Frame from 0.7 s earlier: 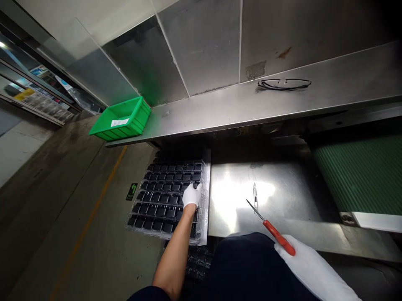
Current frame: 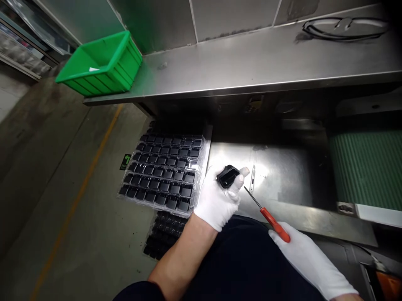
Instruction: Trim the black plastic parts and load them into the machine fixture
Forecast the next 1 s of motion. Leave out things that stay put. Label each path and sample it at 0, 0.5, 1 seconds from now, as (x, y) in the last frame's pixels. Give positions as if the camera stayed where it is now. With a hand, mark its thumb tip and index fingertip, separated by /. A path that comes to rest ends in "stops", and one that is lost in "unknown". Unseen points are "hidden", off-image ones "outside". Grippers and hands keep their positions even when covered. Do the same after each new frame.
red-handled trimming tool: (269, 217) (271, 228) (274, 232)
black plastic part: (228, 176) (237, 192) (244, 199)
left hand: (224, 168)/(230, 171) (236, 185)/(239, 188) (245, 193)/(250, 190)
right hand: (271, 230)/(271, 234) (274, 240)/(272, 242) (278, 244)/(277, 246)

